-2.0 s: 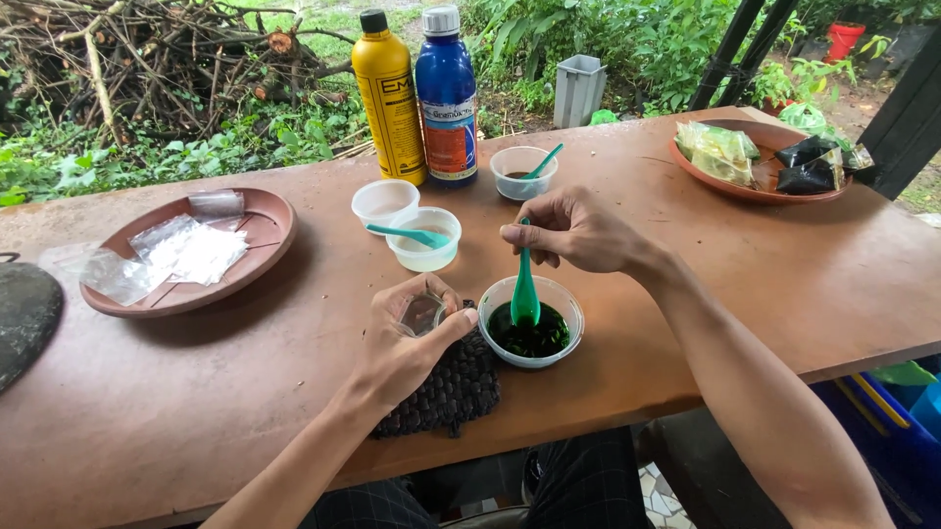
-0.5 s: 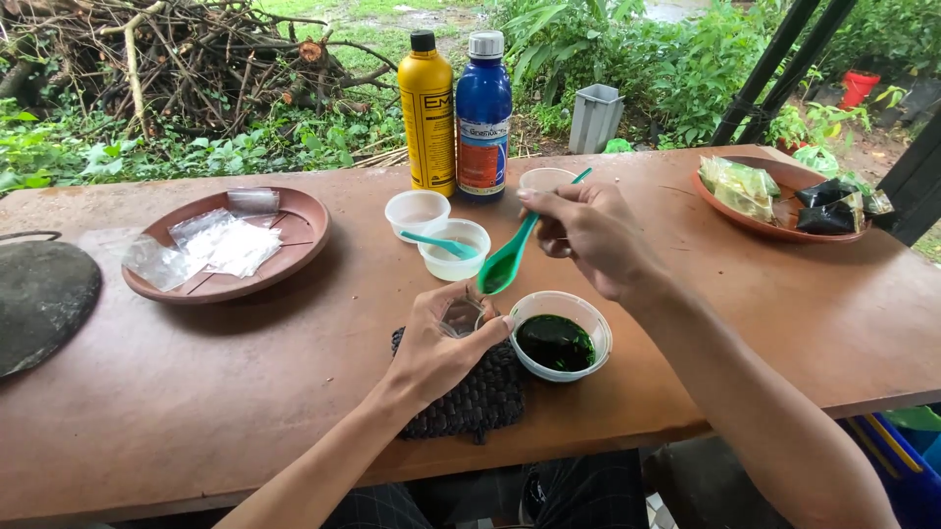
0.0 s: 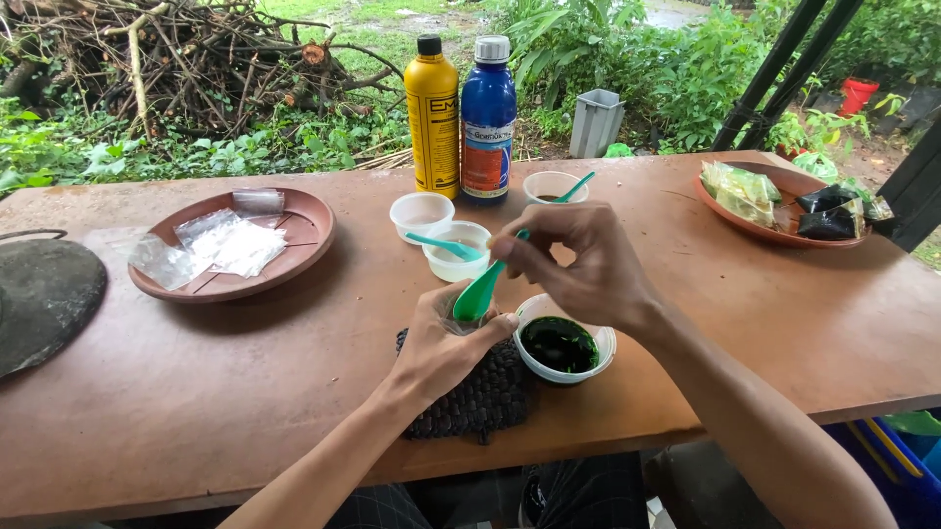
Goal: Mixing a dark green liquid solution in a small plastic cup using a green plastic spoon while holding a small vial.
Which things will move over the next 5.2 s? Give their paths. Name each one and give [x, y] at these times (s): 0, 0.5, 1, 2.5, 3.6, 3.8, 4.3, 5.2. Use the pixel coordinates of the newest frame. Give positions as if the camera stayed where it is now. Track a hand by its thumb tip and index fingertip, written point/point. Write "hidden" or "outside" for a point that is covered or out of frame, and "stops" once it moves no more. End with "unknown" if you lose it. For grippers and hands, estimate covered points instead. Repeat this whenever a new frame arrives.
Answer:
green plastic spoon: [484, 285] [555, 245] [561, 266] [567, 284] [556, 301] [556, 303] [560, 292] [561, 281]
right hand: [493, 238]/[493, 255] [580, 182]/[575, 207] [569, 209]/[572, 230] [563, 222]/[565, 251] [542, 253]/[546, 275] [539, 255]/[546, 279] [548, 240]/[552, 265] [556, 234]/[555, 252]

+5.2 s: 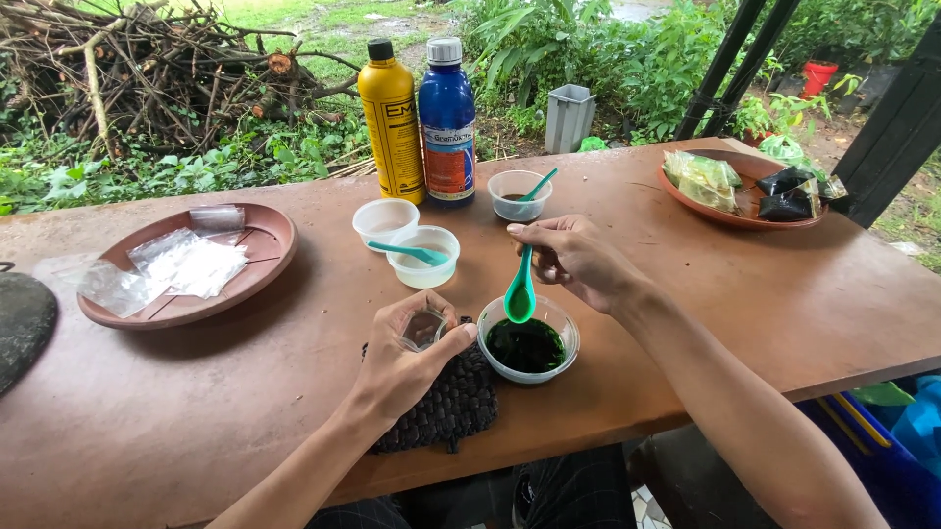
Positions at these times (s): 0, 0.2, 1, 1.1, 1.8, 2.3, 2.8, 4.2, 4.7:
green plastic spoon: [522, 281] [521, 282] [521, 281] [521, 280] [493, 268] [430, 300] [517, 267] [517, 301] [519, 297]
right hand: [514, 234]/[514, 252] [514, 233]/[513, 253] [514, 229]/[515, 249] [514, 227]/[514, 247] [494, 212]/[496, 234] [428, 255]/[429, 270] [520, 201]/[520, 229] [503, 249]/[510, 273] [510, 238]/[513, 264]

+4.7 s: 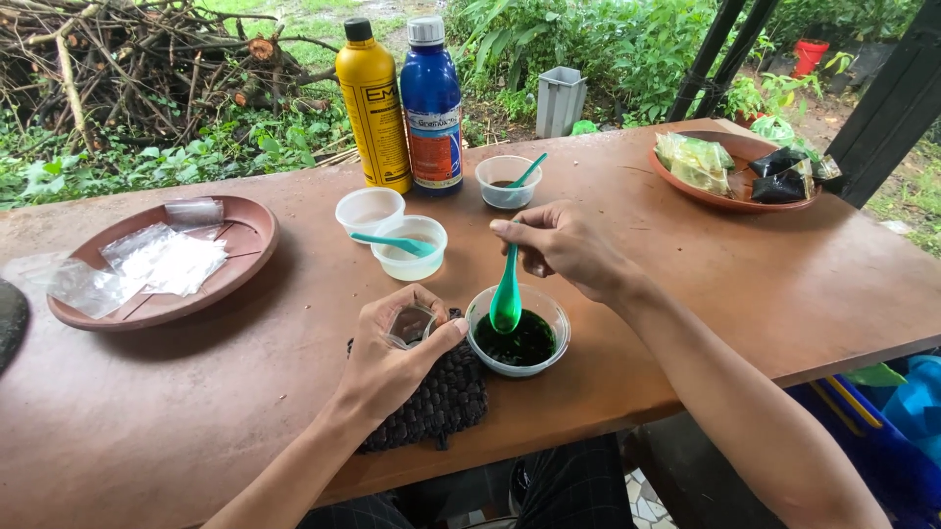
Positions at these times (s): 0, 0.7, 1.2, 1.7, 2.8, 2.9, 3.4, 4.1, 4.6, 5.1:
green plastic spoon: [509, 287] [496, 253] [423, 282] [451, 253] [508, 283] [505, 292] [509, 274] [503, 289] [507, 287] [511, 267]
right hand: [499, 226]/[502, 252] [496, 201]/[500, 222] [421, 221]/[423, 240] [464, 176]/[465, 207] [495, 222]/[500, 250] [490, 239]/[495, 264] [500, 216]/[502, 242] [487, 239]/[493, 264] [496, 231]/[502, 256] [503, 217]/[504, 238]

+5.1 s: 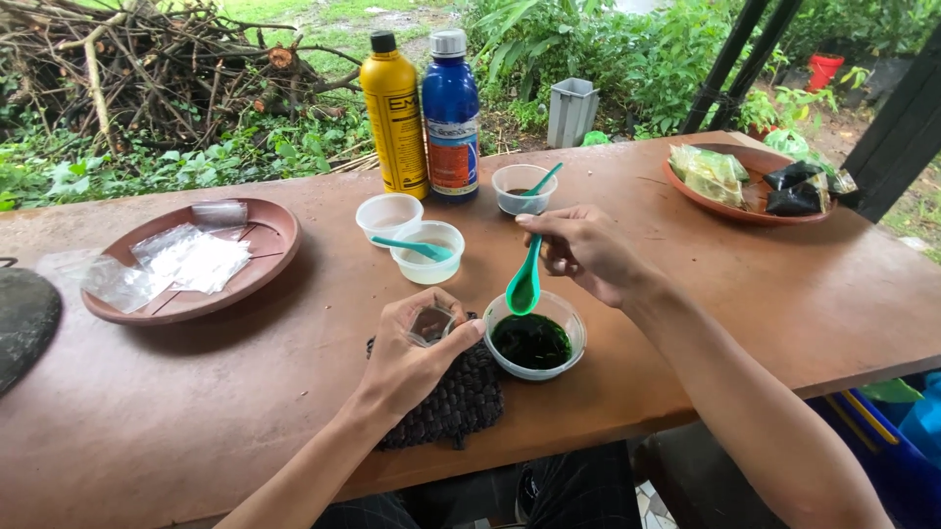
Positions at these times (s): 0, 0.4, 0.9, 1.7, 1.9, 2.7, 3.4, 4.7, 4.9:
green plastic spoon: [528, 272] [473, 266] [451, 281] [524, 299] [530, 285] [523, 287] [521, 299] [443, 280] [439, 289]
right hand: [521, 223]/[522, 243] [480, 200]/[486, 228] [461, 218]/[455, 240] [502, 256]/[513, 276] [513, 241]/[522, 262] [513, 228]/[515, 258] [506, 244]/[513, 273] [440, 218]/[445, 245] [431, 246]/[432, 261]

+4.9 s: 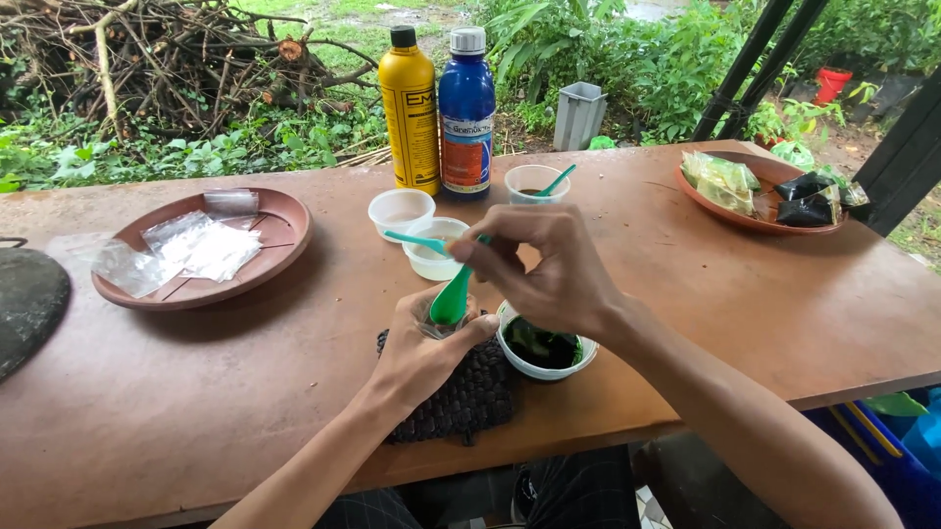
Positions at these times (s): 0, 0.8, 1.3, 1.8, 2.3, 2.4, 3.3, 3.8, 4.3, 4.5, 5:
green plastic spoon: [459, 285] [548, 259] [546, 272] [537, 300] [551, 269] [550, 271] [546, 271] [539, 293] [532, 296] [533, 291] [543, 262]
right hand: [453, 242]/[453, 257] [556, 189]/[557, 218] [547, 200]/[547, 229] [519, 253]/[527, 274] [550, 210]/[548, 238] [548, 212]/[547, 238] [543, 215]/[541, 239] [528, 239]/[531, 262] [517, 247]/[524, 271] [528, 233]/[530, 258] [541, 217]/[542, 237]

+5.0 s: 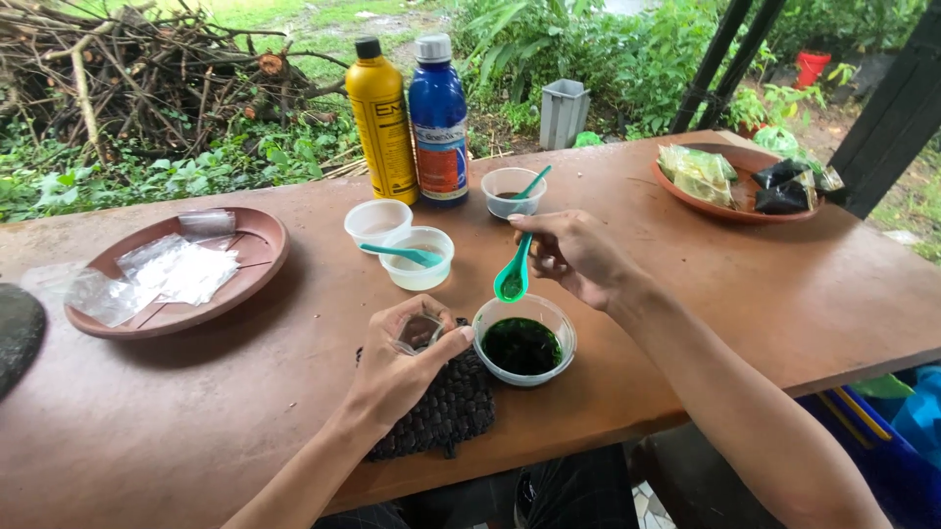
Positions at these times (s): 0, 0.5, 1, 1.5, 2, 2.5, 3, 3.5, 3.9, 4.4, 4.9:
green plastic spoon: [518, 266] [450, 270] [470, 259] [518, 296] [515, 303] [521, 287] [507, 271] [435, 296] [467, 266] [520, 300] [534, 282]
right hand: [513, 221]/[515, 241] [457, 201]/[459, 233] [490, 183]/[485, 213] [506, 237]/[512, 263] [496, 252]/[507, 279] [513, 239]/[514, 261] [505, 220]/[509, 243] [431, 240]/[438, 261] [484, 203]/[477, 224] [504, 240]/[516, 273] [519, 231]/[529, 260]

